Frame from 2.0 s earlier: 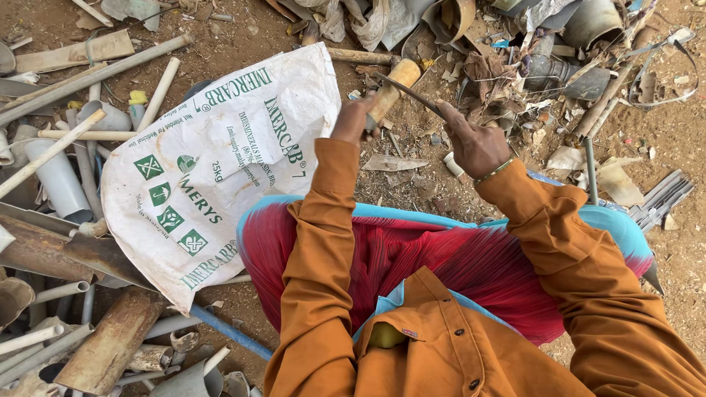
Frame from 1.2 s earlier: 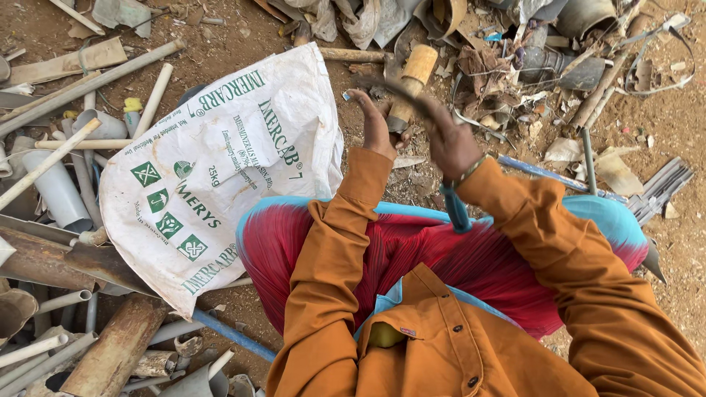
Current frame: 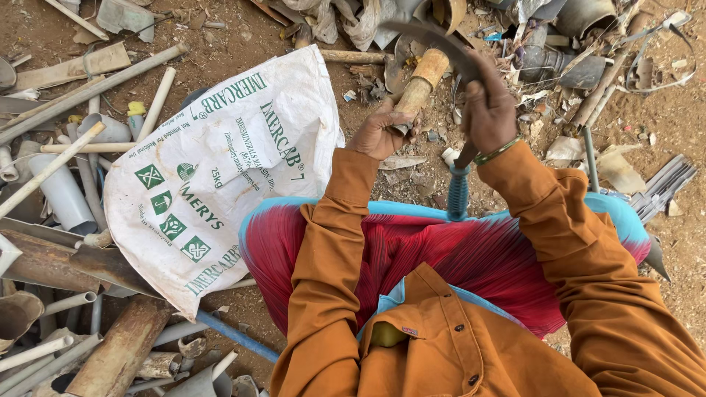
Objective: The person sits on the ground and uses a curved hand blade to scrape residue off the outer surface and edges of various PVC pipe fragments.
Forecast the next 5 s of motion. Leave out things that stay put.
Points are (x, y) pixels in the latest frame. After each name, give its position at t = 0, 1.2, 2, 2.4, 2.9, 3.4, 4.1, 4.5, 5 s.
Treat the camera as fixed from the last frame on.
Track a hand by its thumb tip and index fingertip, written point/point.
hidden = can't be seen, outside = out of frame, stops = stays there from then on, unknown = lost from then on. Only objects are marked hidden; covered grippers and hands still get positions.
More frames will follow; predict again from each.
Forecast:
curved sickle with blue handle: (472, 105) (435, 148) (453, 117) (476, 117) (476, 91) (482, 83) (452, 121) (422, 127) (441, 124)
short tan pipe with coupling: (418, 88) (402, 92) (404, 79) (394, 80) (365, 88) (359, 87) (346, 88) (345, 95) (323, 83)
left hand: (402, 117)/(410, 94) (380, 110)/(394, 102) (378, 105)/(394, 96) (381, 94)/(388, 78) (359, 88)/(352, 76) (368, 87)/(351, 77) (363, 96)/(341, 67) (368, 100)/(357, 81) (349, 83)/(328, 69)
right hand: (473, 85)/(470, 57) (426, 119)/(421, 91) (438, 100)/(434, 75) (474, 93)/(474, 66) (476, 86)/(475, 77) (477, 83)/(479, 72) (459, 127)/(453, 118) (432, 138)/(425, 123) (446, 127)/(439, 121)

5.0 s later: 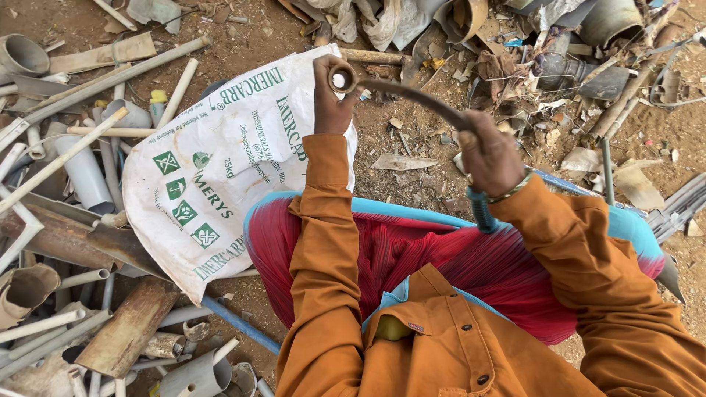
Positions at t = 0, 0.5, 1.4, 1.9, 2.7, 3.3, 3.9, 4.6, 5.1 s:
curved sickle with blue handle: (458, 124) (460, 117) (425, 131) (436, 127) (491, 102) (552, 72) (427, 110) (442, 113) (451, 91)
short tan pipe with coupling: (342, 78) (351, 84) (367, 92) (362, 90) (371, 76) (372, 92) (398, 91) (414, 94) (422, 94)
left hand: (368, 79)/(348, 65) (375, 89)/(348, 68) (393, 94)/(377, 88) (390, 86)/(372, 83) (399, 90)/(367, 66) (361, 79)/(345, 51) (372, 95)/(366, 95) (377, 101)/(391, 108) (393, 105)/(413, 112)
right hand: (463, 127)/(456, 120) (475, 127)/(472, 119) (445, 150)/(444, 136) (449, 143)/(448, 131) (498, 101)/(489, 111) (553, 63)/(544, 71) (447, 134)/(431, 109) (450, 119)/(437, 105) (454, 115)/(455, 110)

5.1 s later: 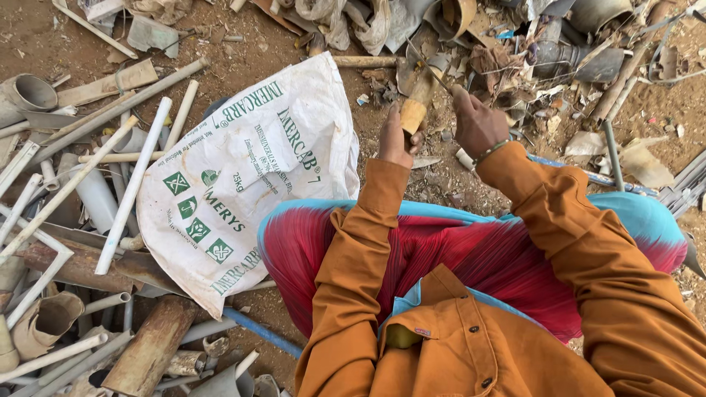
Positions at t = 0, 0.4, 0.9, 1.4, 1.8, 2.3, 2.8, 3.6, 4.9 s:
curved sickle with blue handle: (450, 90) (445, 108) (460, 80) (450, 116) (465, 77) (471, 82) (447, 111) (454, 103) (460, 106)
short tan pipe with coupling: (421, 96) (426, 100) (432, 100) (424, 102) (437, 101) (432, 93) (427, 99) (431, 88) (434, 132)
left hand: (394, 108)/(414, 114) (395, 108)/(413, 116) (397, 106)/(422, 118) (400, 106)/(421, 120) (403, 108)/(428, 117) (412, 109)/(430, 118) (413, 111)/(438, 125) (411, 108)/(437, 125) (453, 135)/(443, 92)
right hand: (454, 114)/(455, 109) (457, 117)/(452, 110) (462, 112)/(466, 112) (453, 116)/(455, 120) (469, 96)/(470, 102) (470, 91)/(468, 102) (453, 105)/(459, 113) (460, 99)/(462, 114) (465, 90)/(465, 100)

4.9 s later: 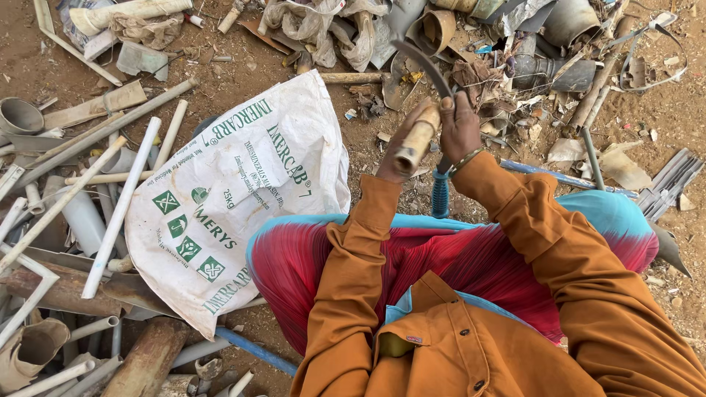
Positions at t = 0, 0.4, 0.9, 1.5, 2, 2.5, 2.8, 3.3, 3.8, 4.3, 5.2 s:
curved sickle with blue handle: (443, 110) (468, 73) (437, 106) (464, 127) stops
short tan pipe with coupling: (419, 137) (416, 136) (400, 132) (372, 113) (403, 91) (438, 88) (414, 97) (390, 85) (374, 73) (386, 65) (408, 122)
white sack with green print: (237, 198) (237, 198) (237, 198) (237, 198) (237, 198) (243, 193) (236, 198) (231, 192) (238, 184) stops
left hand: (438, 139)/(426, 97) (417, 136)/(400, 108) (409, 139)/(403, 133) (365, 110)/(369, 101) (371, 162)/(367, 156) (324, 150)/(315, 131) (266, 163)/(254, 119) (290, 159)/(282, 116) (287, 159)/(278, 116) (321, 155)/(321, 131) (416, 139)/(409, 94)
right hand: (447, 95)/(448, 105) (472, 78)/(468, 87) (437, 120)/(445, 123) (402, 106)/(398, 99) (418, 74)/(394, 93) (434, 87)/(433, 93) (418, 106)/(413, 98) (405, 107)/(384, 78) (395, 81)/(366, 80) (382, 90)/(380, 65) (397, 146)/(389, 127)

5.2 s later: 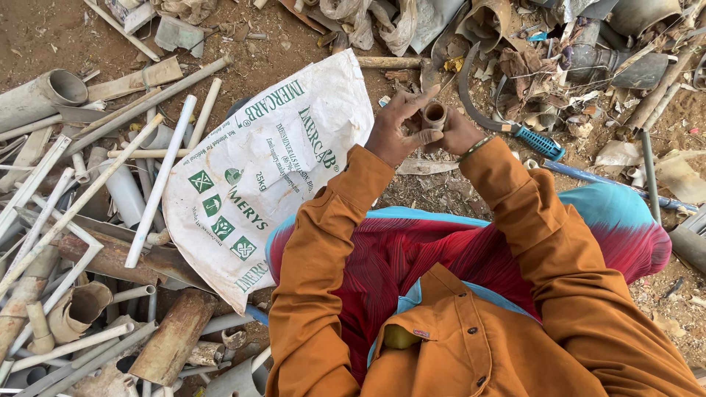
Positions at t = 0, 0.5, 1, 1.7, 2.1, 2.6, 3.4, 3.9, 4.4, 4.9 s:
short tan pipe with coupling: (434, 117) (424, 138) (430, 127) (423, 116) (415, 110) (538, 78) hidden hidden hidden hidden
curved brown broken pipe shard: (488, 24) (488, 24) (488, 24) (488, 24) (488, 24) (488, 24) (488, 24) (477, 5) (554, 24) (554, 24)
left hand: (439, 136)/(436, 90) (411, 94)/(418, 91) (414, 98)/(413, 82) (423, 134)/(412, 128) (403, 113)/(407, 116) (337, 137)/(339, 103) (384, 153)/(376, 133) (369, 146)/(351, 133) (369, 135)/(356, 123) (373, 133)/(362, 123)
right hand: (421, 140)/(415, 120) (404, 146)/(403, 126) (415, 134)/(424, 110) (510, 141)/(531, 120) (424, 96)/(421, 89) (551, 63)/(571, 65) (450, 99)/(452, 95) (473, 8)/outside (384, 26)/(374, 11) (367, 6)/outside

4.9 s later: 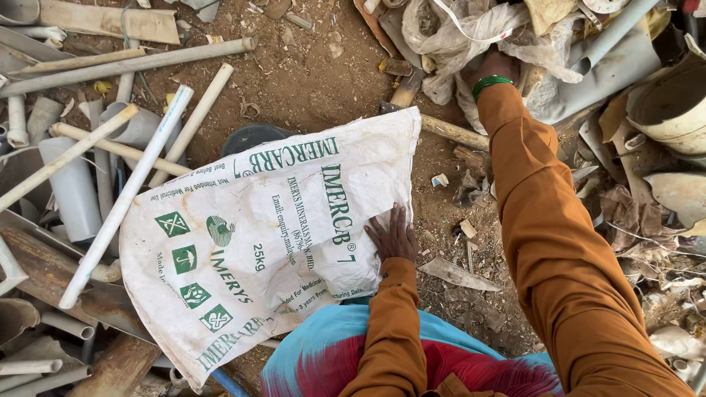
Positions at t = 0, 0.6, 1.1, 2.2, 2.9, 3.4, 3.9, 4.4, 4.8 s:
curved sickle with blue handle: (559, 262) (559, 262) (559, 262) (575, 287) (539, 331) (550, 331) (545, 313) (539, 322) (552, 298)
short light gray pipe piece: hidden (535, 161) (480, 207) (504, 233) (497, 269) (504, 286) (512, 287) (514, 290) (522, 292)
left hand: (409, 224)/(401, 206) (410, 219)/(402, 202) (494, 217)/(470, 207) (518, 254)/(495, 235) (440, 249)/(485, 288) (478, 282)/(496, 288) (490, 310)/(495, 295) (500, 315)/(503, 300) (499, 312)/(500, 305)
right hand: (461, 72)/(484, 52) (511, 187)/(548, 174) (499, 257)/(518, 213) (567, 293)/(559, 280) (530, 352)/(527, 331) (548, 343)/(553, 322) (536, 314)/(542, 312) stops

